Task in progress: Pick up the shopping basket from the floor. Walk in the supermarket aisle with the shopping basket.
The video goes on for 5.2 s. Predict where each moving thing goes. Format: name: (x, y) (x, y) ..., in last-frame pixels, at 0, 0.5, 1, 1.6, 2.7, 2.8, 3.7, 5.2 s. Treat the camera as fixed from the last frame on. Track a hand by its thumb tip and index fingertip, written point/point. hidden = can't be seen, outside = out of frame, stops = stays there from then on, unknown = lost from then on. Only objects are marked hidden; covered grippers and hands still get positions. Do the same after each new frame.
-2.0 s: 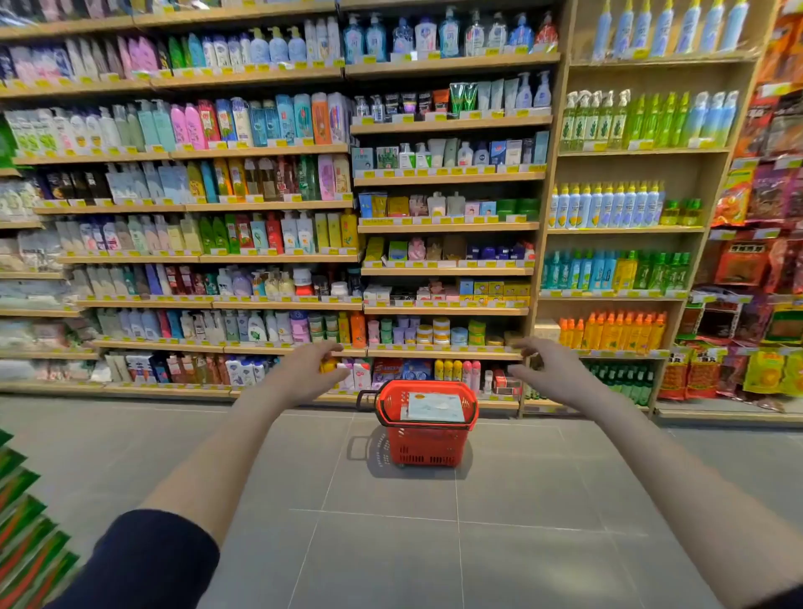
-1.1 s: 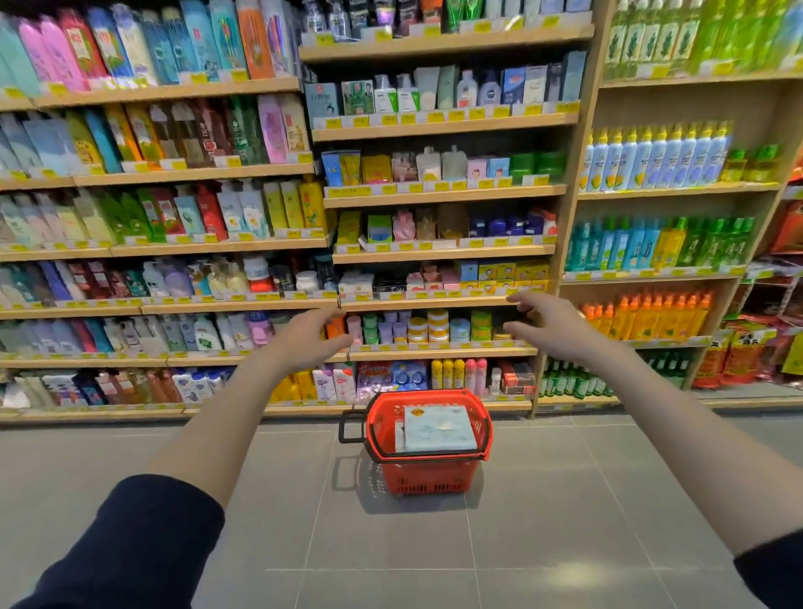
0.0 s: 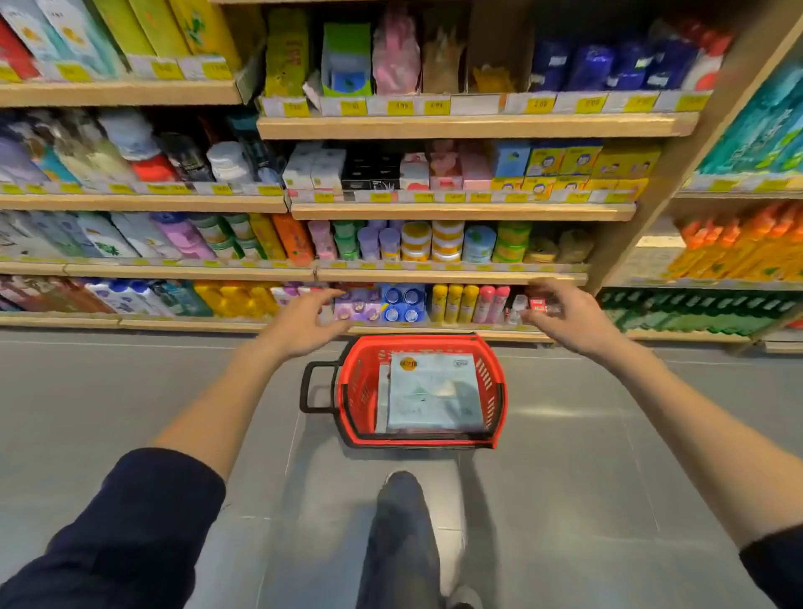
red shopping basket: (420, 390) (420, 390) (420, 390) (419, 400) (389, 329) (378, 319) outside outside
left hand: (353, 321)/(341, 293) (350, 323)/(347, 309) (352, 386)/(346, 369) (355, 384)/(347, 365) (257, 310)/(247, 299) (231, 317)/(220, 304) outside outside
right hand: (522, 311)/(529, 281) (494, 322)/(497, 306) (484, 373)/(496, 364) (484, 378)/(494, 362) (465, 270)/(469, 247) (456, 252)/(458, 228) (48, 169)/(47, 128) outside

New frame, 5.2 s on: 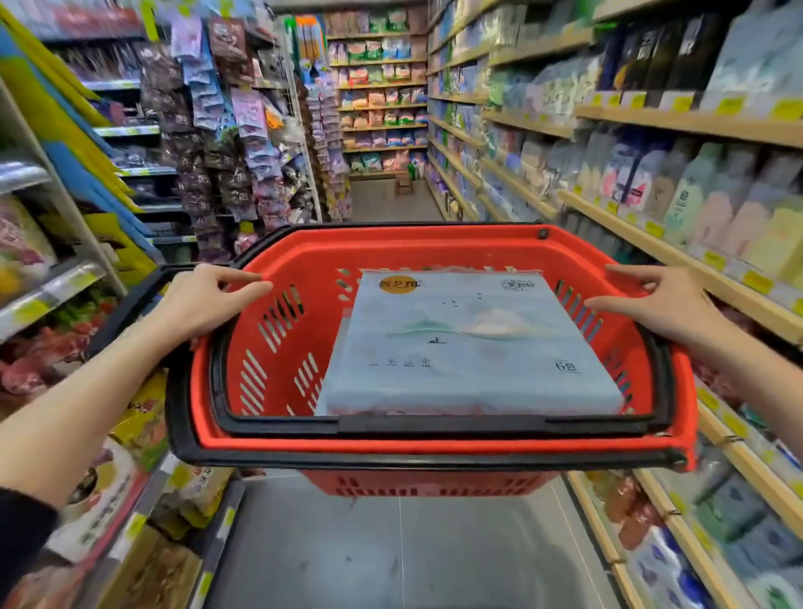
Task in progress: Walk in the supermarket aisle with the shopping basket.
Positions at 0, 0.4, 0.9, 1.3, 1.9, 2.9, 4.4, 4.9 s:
red shopping basket: (437, 357) (412, 283) (384, 234) (357, 211) (363, 194) (383, 180) (446, 235) (452, 255)
left hand: (275, 281)/(267, 279) (306, 235)/(299, 237) (305, 206)/(301, 209) (298, 186)/(298, 187) (314, 176)/(315, 178) (365, 166)/(366, 167) (447, 230)/(453, 230) (453, 247)/(458, 248)
right hand: (583, 301)/(597, 269) (499, 238)/(512, 221) (445, 198)/(450, 190) (415, 189)/(422, 183) (406, 173)/(412, 171) (417, 181)/(427, 180) (458, 249)/(467, 250) (464, 273)/(473, 274)

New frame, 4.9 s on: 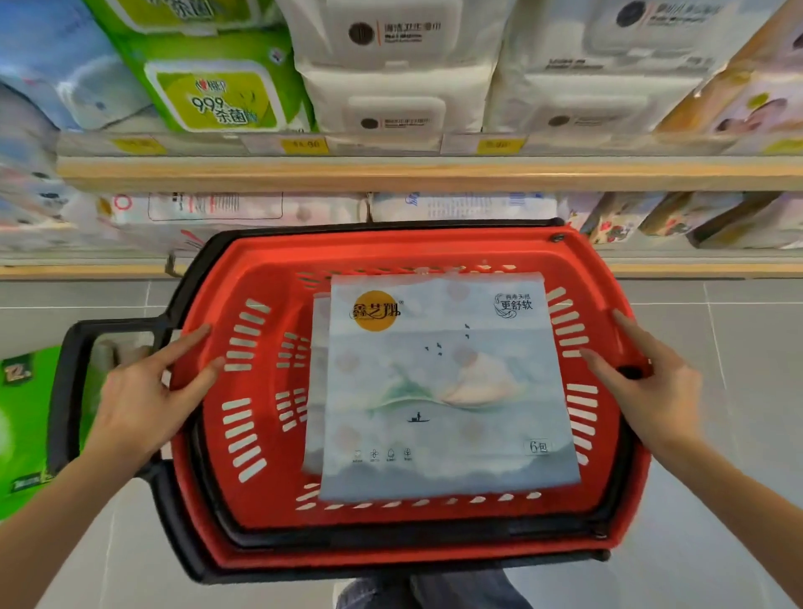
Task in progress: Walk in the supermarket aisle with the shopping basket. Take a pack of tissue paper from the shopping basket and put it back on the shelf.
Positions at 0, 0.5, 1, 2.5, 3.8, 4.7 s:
red shopping basket: (408, 399) (412, 392) (407, 437) (407, 437) hidden hidden
light blue tissue pack: (445, 385) (445, 385) (445, 385) (521, 176) hidden hidden
left hand: (229, 359)/(208, 318) (228, 370)/(213, 310) (312, 387)/(312, 345) (236, 369)/outside unknown
right hand: (587, 353)/(614, 309) (586, 368)/(618, 304) (546, 395)/(557, 335) outside unknown

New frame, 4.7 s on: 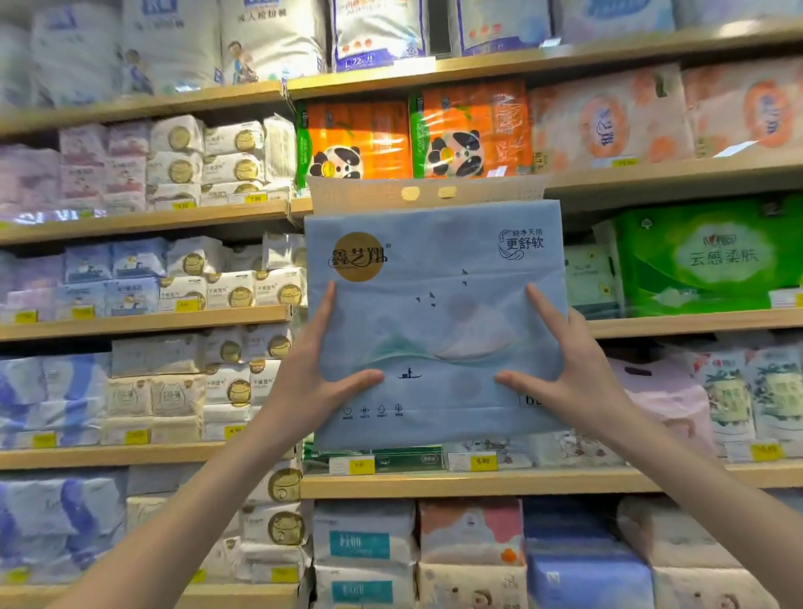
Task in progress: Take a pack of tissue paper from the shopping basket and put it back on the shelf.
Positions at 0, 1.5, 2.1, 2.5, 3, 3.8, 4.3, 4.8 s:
light blue tissue pack: (437, 324) (374, 248) (374, 282) (375, 286) stops
left hand: (391, 371)/(334, 272) (349, 287)/(311, 236) (352, 311)/(323, 259) (354, 313)/(329, 263) (356, 314)/(333, 272) (353, 304)/(336, 280) (354, 305)/(338, 287) (360, 367)/(351, 343)
right hand: (492, 374)/(529, 282) (402, 284)/(421, 237) (398, 308)/(410, 257) (407, 310)/(413, 259) (411, 312)/(415, 263) (406, 310)/(415, 270) (417, 309)/(424, 276) (453, 363)/(454, 329)

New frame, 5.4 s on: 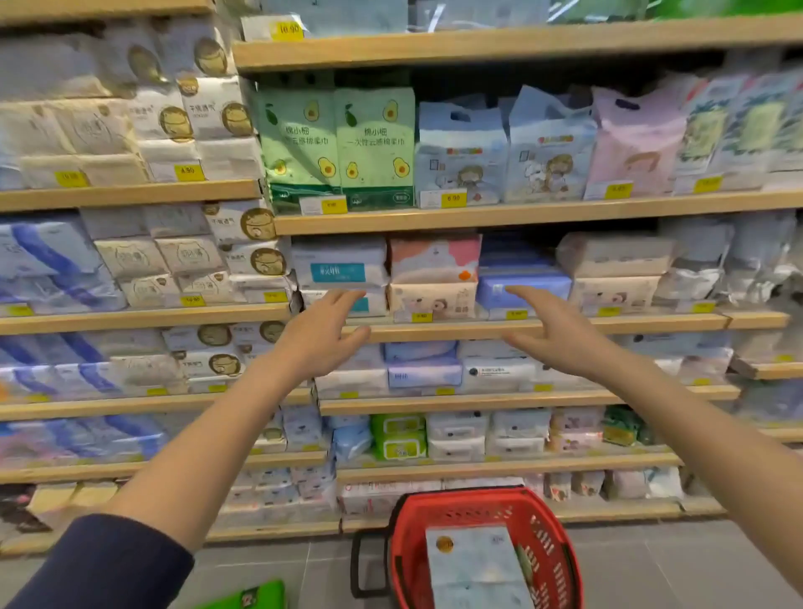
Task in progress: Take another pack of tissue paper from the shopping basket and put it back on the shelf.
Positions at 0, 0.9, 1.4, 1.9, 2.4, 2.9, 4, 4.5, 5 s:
light blue tissue pack: (477, 571) (477, 571) (477, 571) (477, 571) (477, 571) (475, 568) (499, 421) (568, 303) (714, 131)
left hand: (370, 325)/(364, 285) (479, 508)/(464, 465) (477, 534)/(461, 494) (451, 525)/(440, 499) (454, 576)/(439, 546) (459, 595)/(437, 547) (483, 447)/(455, 401) (542, 340)/(508, 275) (673, 199)/(617, 98)
right hand: (501, 332)/(506, 282) (605, 508)/(595, 451) (589, 514)/(577, 472) (534, 532)/(530, 502) (517, 582)/(513, 544) (509, 595)/(502, 545) (539, 458)/(542, 400) (614, 349)/(634, 276) (756, 204)/outside

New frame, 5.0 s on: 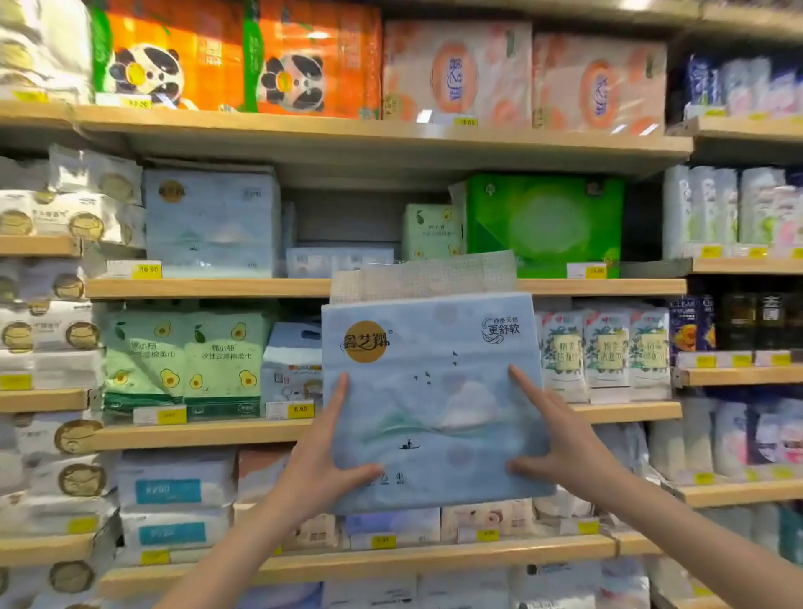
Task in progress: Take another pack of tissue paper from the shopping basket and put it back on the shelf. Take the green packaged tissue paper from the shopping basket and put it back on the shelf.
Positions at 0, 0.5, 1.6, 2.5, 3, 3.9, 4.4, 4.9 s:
light blue tissue pack: (435, 399) (396, 272) (352, 200) (345, 232) (342, 235) (340, 234) stops
left hand: (391, 471)/(348, 368) (352, 324)/(314, 239) (324, 242)/(291, 185) (315, 258)/(296, 201) (308, 259)/(290, 207) (296, 243)/(286, 222) (285, 298)/(280, 270) (306, 524)/(303, 486)
right hand: (502, 464)/(513, 363) (448, 329)/(467, 246) (392, 241)/(401, 188) (384, 263)/(387, 208) (379, 263)/(384, 209) (377, 252)/(386, 219) (388, 302)/(392, 270) (416, 507)/(424, 457)

